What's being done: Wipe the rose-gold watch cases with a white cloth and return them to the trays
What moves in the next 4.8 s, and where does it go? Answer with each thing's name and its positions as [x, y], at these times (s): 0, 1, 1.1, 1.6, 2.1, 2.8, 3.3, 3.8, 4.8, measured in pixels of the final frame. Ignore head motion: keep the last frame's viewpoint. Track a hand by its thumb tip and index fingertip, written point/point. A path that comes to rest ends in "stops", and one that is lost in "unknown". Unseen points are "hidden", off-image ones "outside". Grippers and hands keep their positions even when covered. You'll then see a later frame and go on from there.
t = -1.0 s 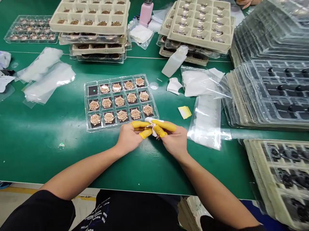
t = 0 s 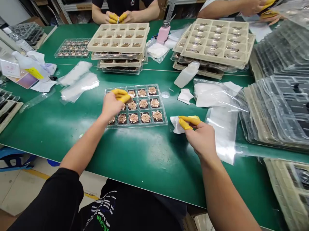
white wiping cloth: [177, 124] [169, 121] [169, 123] [166, 118] [166, 119] [173, 119] [203, 116] [188, 119] [168, 117]
clear plastic tray of watch cases: [136, 106] [132, 106] [132, 107] [108, 104] [108, 104] [108, 104] [108, 104] [108, 105] [93, 102]
beige tray of watch cases: [119, 37] [119, 37] [119, 37] [119, 37] [118, 34] [131, 82] [162, 131] [152, 128] [152, 128]
rose-gold watch case: [130, 98] [75, 95] stops
rose-gold watch case: [142, 28] [142, 28] [142, 28] [142, 28] [143, 28] [157, 68] [184, 114] [175, 113] [175, 113]
rose-gold watch case: [132, 28] [132, 28] [132, 28] [132, 28] [132, 27] [144, 67] [172, 113] [164, 113] [164, 113]
rose-gold watch case: [122, 29] [122, 29] [122, 29] [122, 29] [122, 26] [130, 65] [159, 113] [151, 112] [151, 112]
left hand: [129, 98]/[127, 95] [104, 100]/[103, 98] [104, 102]/[103, 101] [87, 70]/[77, 65] [86, 25]/[93, 37] [94, 100]/[97, 93] [135, 152]/[133, 144] [110, 123]/[105, 121] [116, 115]/[114, 112]
right hand: [180, 124]/[178, 120] [171, 121]/[168, 118] [171, 121]/[167, 118] [169, 119]/[166, 116] [168, 118]/[165, 116] [178, 113]/[177, 109] [213, 112]/[217, 106] [192, 116]/[195, 110] [170, 115]/[169, 110]

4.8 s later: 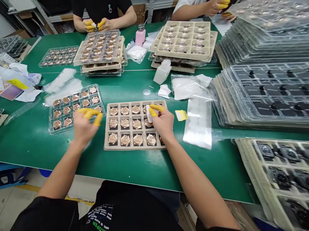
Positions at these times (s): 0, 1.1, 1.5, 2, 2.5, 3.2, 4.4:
white wiping cloth: [150, 113] [147, 115] [145, 118] [151, 115] [148, 116] [146, 116] [149, 116]
rose-gold watch case: [159, 108] [141, 122] [140, 125] [144, 121] [143, 122] [141, 125] [144, 123]
left hand: [100, 116]/[99, 114] [143, 124]/[144, 119] [141, 125]/[144, 125] [142, 123]/[145, 119] [141, 122]/[143, 119] [141, 125]/[143, 124] [140, 124]/[144, 120]
right hand: [150, 111]/[150, 106] [146, 123]/[143, 117] [149, 125]/[140, 125] [156, 122]/[147, 119] [149, 123]/[143, 117] [150, 126]/[142, 125] [151, 124]/[143, 120]

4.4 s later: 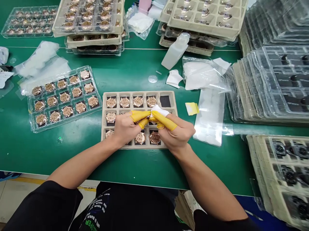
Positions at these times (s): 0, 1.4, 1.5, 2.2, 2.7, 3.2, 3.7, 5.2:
white wiping cloth: [159, 111] [161, 111] [162, 113] [181, 103] [171, 111] [167, 113] [193, 96] [193, 99]
rose-gold watch case: [150, 117] [148, 116] [150, 117] [154, 124] [153, 122] [156, 121] [165, 96] [165, 99]
left hand: [147, 120]/[153, 115] [154, 119]/[150, 113] [156, 122]/[153, 115] [159, 131]/[158, 122] [147, 123]/[155, 122] [157, 130]/[153, 121] [159, 97]/[168, 97] [146, 102]/[143, 96]
right hand: [161, 120]/[152, 115] [168, 110]/[167, 108] [159, 115]/[157, 112] [198, 101]/[192, 98] [173, 115]/[173, 109] [173, 113]/[165, 113] [212, 91]/[213, 86] [208, 103]/[200, 93]

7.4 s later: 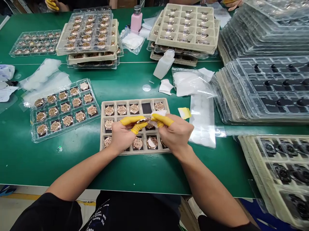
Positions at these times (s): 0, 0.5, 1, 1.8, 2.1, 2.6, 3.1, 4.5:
white wiping cloth: [159, 115] [151, 120] [155, 114] [150, 123] [148, 125] [148, 123] [152, 117] [153, 121]
right hand: [159, 119]/[153, 118] [155, 127]/[145, 123] [159, 122]/[156, 117] [157, 125]/[146, 121] [151, 126]/[144, 122] [154, 125]/[144, 121] [158, 119]/[153, 111] [155, 123]/[152, 116]

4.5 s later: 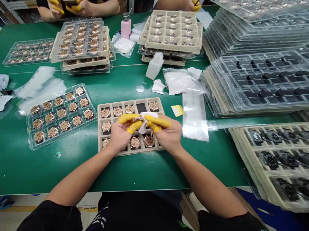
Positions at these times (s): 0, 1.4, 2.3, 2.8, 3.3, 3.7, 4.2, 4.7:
white wiping cloth: [147, 120] [144, 124] [150, 120] [164, 109] [181, 102] [184, 102] stops
rose-gold watch case: [139, 119] [139, 124] [144, 125] [136, 119] [140, 105] [141, 107] stops
left hand: [141, 124]/[138, 117] [139, 128]/[140, 123] [145, 130]/[143, 125] [140, 124]/[139, 119] [141, 105]/[142, 105] [152, 102]/[153, 102] [148, 106]/[145, 104] [148, 103]/[148, 100]
right hand: [149, 122]/[146, 116] [148, 122]/[144, 119] [160, 120]/[151, 116] [173, 105]/[172, 103] [193, 94]/[189, 90] [198, 93]/[193, 88] [197, 96]/[193, 89] [198, 94]/[196, 89]

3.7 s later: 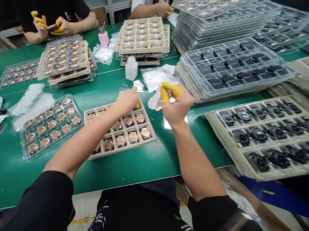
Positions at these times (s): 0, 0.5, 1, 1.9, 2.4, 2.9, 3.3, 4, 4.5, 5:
white wiping cloth: [155, 99] [158, 100] [157, 99] [147, 108] [142, 109] [143, 108] [146, 104] [123, 120] [127, 118] [129, 117]
rose-gold watch case: [114, 113] [114, 113] [114, 113] [114, 113] [114, 113] [114, 113] [113, 112] [116, 124] [119, 124] [120, 122]
left hand: [134, 103]/[136, 102] [130, 107]/[128, 106] [130, 104]/[131, 101] unknown
right hand: [162, 89]/[160, 86] [163, 92]/[160, 86] [163, 90]/[164, 86] [149, 102]/[152, 96] [145, 104]/[148, 97] [147, 102]/[148, 96] [148, 101]/[150, 95] [123, 125]/[120, 119] [131, 124]/[118, 121] [131, 122]/[123, 121]

